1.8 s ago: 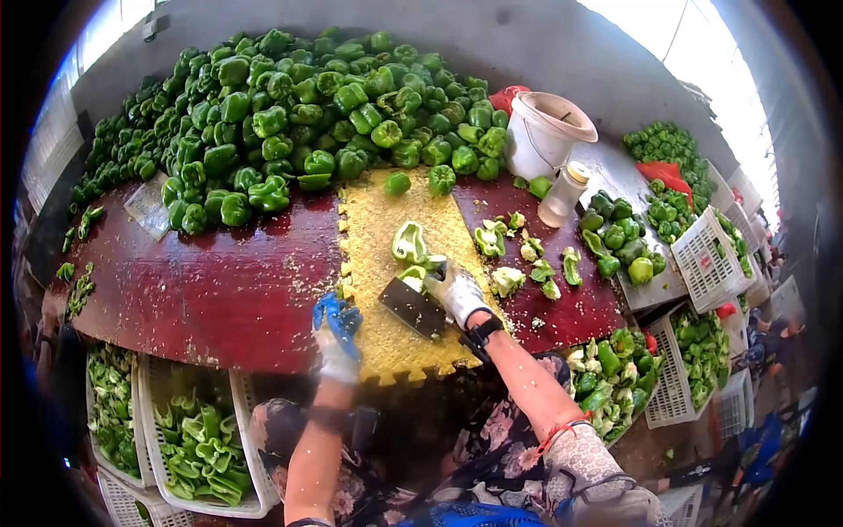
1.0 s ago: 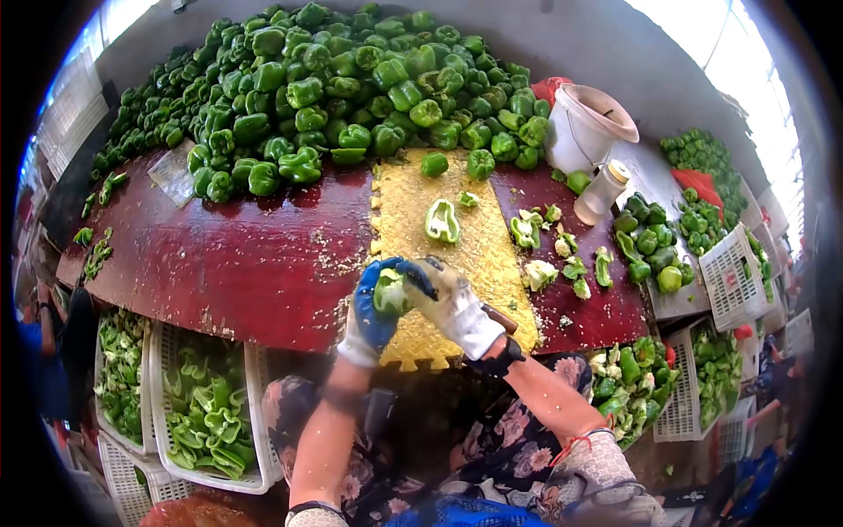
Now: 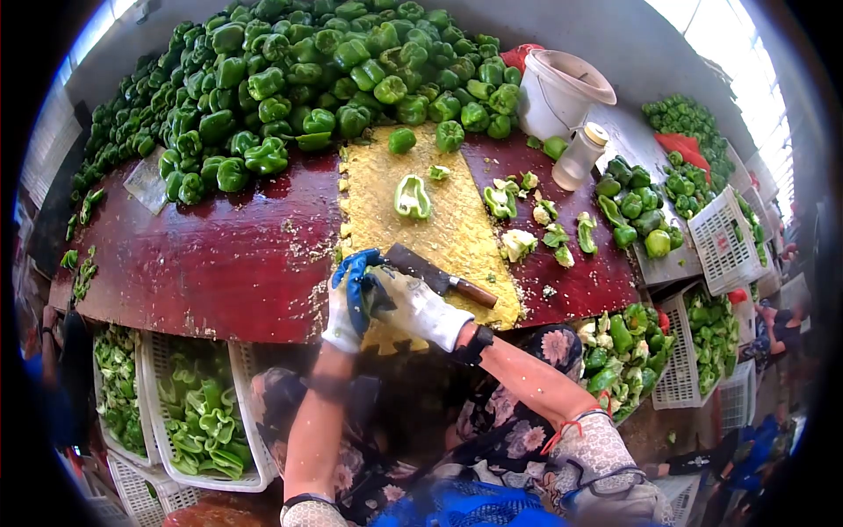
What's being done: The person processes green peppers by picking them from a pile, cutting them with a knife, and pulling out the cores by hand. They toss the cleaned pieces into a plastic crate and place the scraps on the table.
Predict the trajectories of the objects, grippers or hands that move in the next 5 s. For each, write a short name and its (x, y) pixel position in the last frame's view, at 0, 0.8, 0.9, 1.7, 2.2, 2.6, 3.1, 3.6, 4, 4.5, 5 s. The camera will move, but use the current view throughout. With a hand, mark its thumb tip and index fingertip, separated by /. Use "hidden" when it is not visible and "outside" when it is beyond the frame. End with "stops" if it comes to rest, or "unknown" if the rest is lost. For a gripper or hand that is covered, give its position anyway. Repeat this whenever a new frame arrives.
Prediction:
green pepper half with core: (370, 291) (365, 251) (320, 236) (187, 322) stops
hollow green pepper half: (412, 196) (412, 196) (412, 196) (439, 211) (560, 250) (570, 304) (570, 304) (609, 348) hidden hidden hidden
bunch of pepper cores and scraps: (533, 220) (533, 220) (533, 220) (533, 220) (533, 220) (538, 224) (539, 239) (615, 318) (635, 336) (619, 372) (607, 377)
left hand: (367, 265)/(379, 253) (314, 262)/(331, 244) (329, 268)/(332, 252) (340, 273)/(336, 254) (364, 259)/(349, 243) (444, 249)/(432, 189) (523, 254)/(519, 199) (598, 329)/(622, 290) (608, 349)/(634, 339) (594, 349)/(609, 320) (598, 360)/(626, 336)
right hand: (379, 310)/(372, 271) (372, 255)/(386, 240) (327, 266)/(329, 237) (436, 219)/(440, 204) (584, 243)/(570, 229) (541, 174)/(549, 157) (558, 214)/(555, 197) (633, 319)/(634, 295) (651, 362)/(655, 334) (636, 321)/(644, 299) (623, 347)/(626, 324)

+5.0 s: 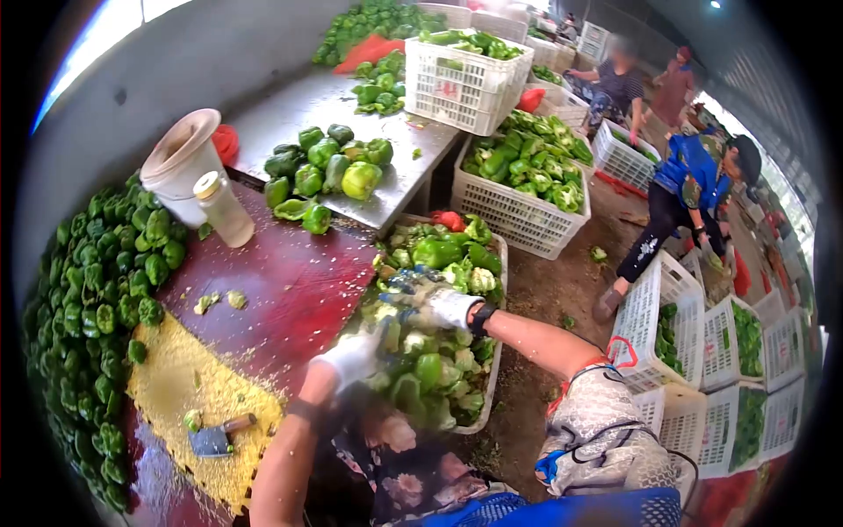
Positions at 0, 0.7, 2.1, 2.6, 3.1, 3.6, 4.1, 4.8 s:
bunch of pepper cores and scraps: (421, 349) (386, 322) (386, 322) (386, 322) (386, 322) (386, 322) (386, 322) hidden
green pepper half: (111, 406) (111, 406) (111, 406) (109, 410) (128, 412) (154, 423) (173, 481) hidden
small green bell pepper: hidden hidden (86, 403) (91, 403) (111, 400) (144, 380) (166, 366) (166, 366)
left hand: (384, 358)/(389, 309) (218, 450)/(205, 426) (144, 466)/(144, 456) (150, 485)/(151, 474) (149, 486)/(149, 474) (153, 481)/(159, 465) (149, 481)/(151, 457) (178, 510)/(172, 489)
right hand: (403, 314)/(388, 290) (440, 410)/(405, 400) (176, 399)/(160, 372) (115, 414)/(97, 399) (132, 415)/(114, 406) (154, 420)/(142, 426) (173, 486)/(154, 469) unknown

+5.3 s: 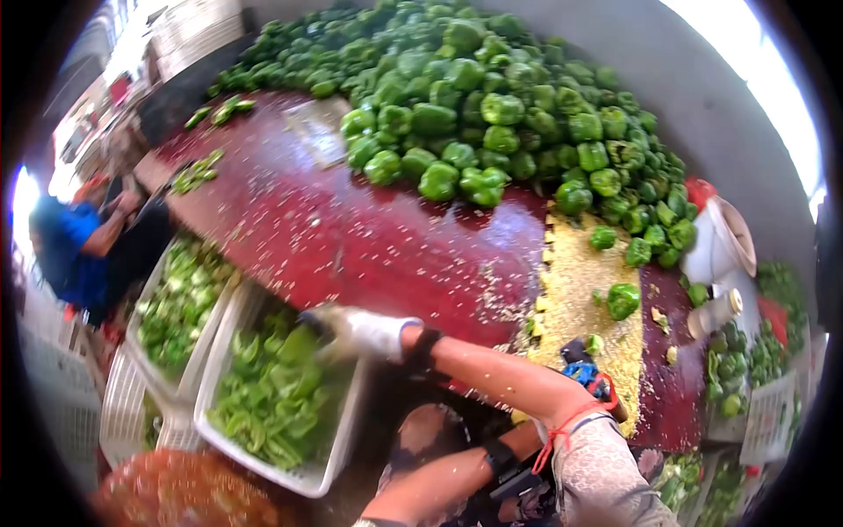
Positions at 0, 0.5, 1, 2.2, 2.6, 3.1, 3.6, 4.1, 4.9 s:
green bell pepper: (439, 182) (436, 181) (515, 239) (531, 256) (532, 257) (530, 256) (532, 259) (536, 261) (556, 276)
lobed green bell pepper: (483, 186) (490, 184) (558, 220) (575, 229) (576, 229) (576, 230) (578, 233) (578, 232) (586, 239)
green bell pepper: hidden hidden (469, 184) (469, 184) (469, 184) (511, 218) (528, 217) (528, 217) (527, 275)
green bell pepper: hidden (374, 178) (374, 178) (374, 178) (374, 178) (464, 204) (478, 290) (473, 345) (473, 345)
green bell pepper: hidden hidden (418, 171) (418, 171) (418, 171) (469, 201) (517, 191) (517, 191) (492, 268)
green bell pepper: hidden hidden hidden hidden (442, 125) (470, 173) (472, 181) (472, 181) (490, 239)
long green bell pepper: hidden hidden hidden hidden hidden (460, 150) (460, 150) (464, 159) (492, 211)
bunch of green bell peppers: hidden hidden hidden hidden hidden hidden (497, 143) (497, 143) (526, 187)
left hand: (554, 376)/(568, 372) (564, 369)/(573, 366) (596, 417)/(600, 407) (446, 112)/(425, 98) (448, 113)/(432, 103) (483, 176)/(465, 156) (432, 133)/(432, 136) (459, 162)/(451, 147) (520, 180)/(513, 160)
right hand: (325, 348)/(312, 305) (426, 188)/(432, 149) (512, 254)/(512, 217) (532, 265)/(533, 229) (530, 267)/(532, 233) (531, 265)/(533, 229) (535, 269)/(536, 233) (537, 272)/(537, 237) (554, 292)/(555, 251)

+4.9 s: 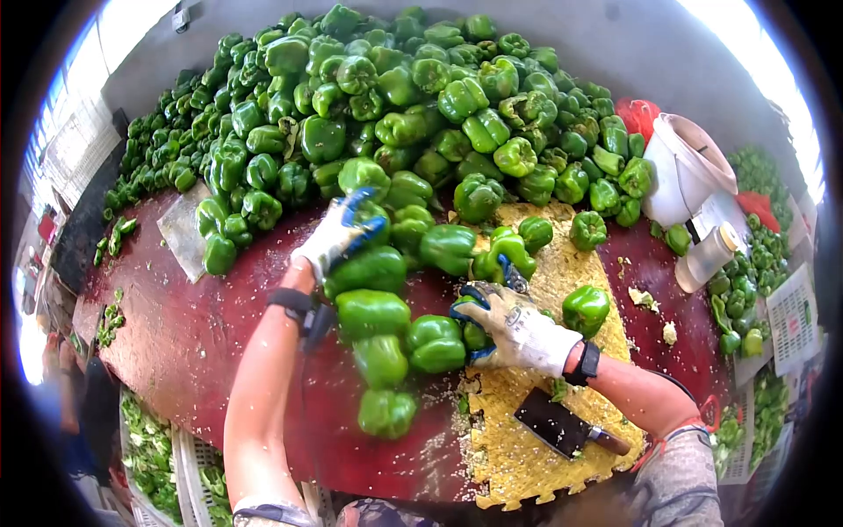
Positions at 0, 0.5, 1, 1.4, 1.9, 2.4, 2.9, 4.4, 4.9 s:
cleaver with wooden handle: (562, 424) (562, 424) (562, 424) (562, 424) (561, 428) (646, 348) (575, 335) (634, 258) (641, 329)
small green bell pepper: (586, 310) (586, 310) (586, 310) (639, 310) (665, 309) stops
green bell pepper: (477, 329) (530, 326) (532, 329) (578, 339) (587, 323) stops
lobed green bell pepper: (506, 257) (561, 254) (578, 254) (635, 281) (683, 317) stops
green bell pepper: (436, 343) (446, 386) stops
green bell pepper: (381, 360) (396, 409) stops
green bell pepper: (373, 314) (375, 360) stops
long green bell pepper: (367, 271) (413, 310) stops
bunch of green bell peppers: (398, 221) (452, 232) (472, 245) (540, 314) (561, 328) stops
left hand: (384, 218)/(373, 190) (346, 170)/(320, 157) (465, 208)/(465, 198) (527, 308)/(529, 253) (547, 366)/(536, 345) (531, 475)/(540, 447) (508, 434)/(516, 415) (574, 422)/(580, 408) (575, 430)/(578, 413)
right hand: (478, 355)/(463, 299) (529, 346)/(524, 298) (539, 345)/(535, 296) (586, 360)/(584, 303) (615, 455)/(617, 425) (675, 412)/(682, 381) (619, 364)/(620, 350) (655, 307)/(664, 280) (668, 370)/(674, 337)

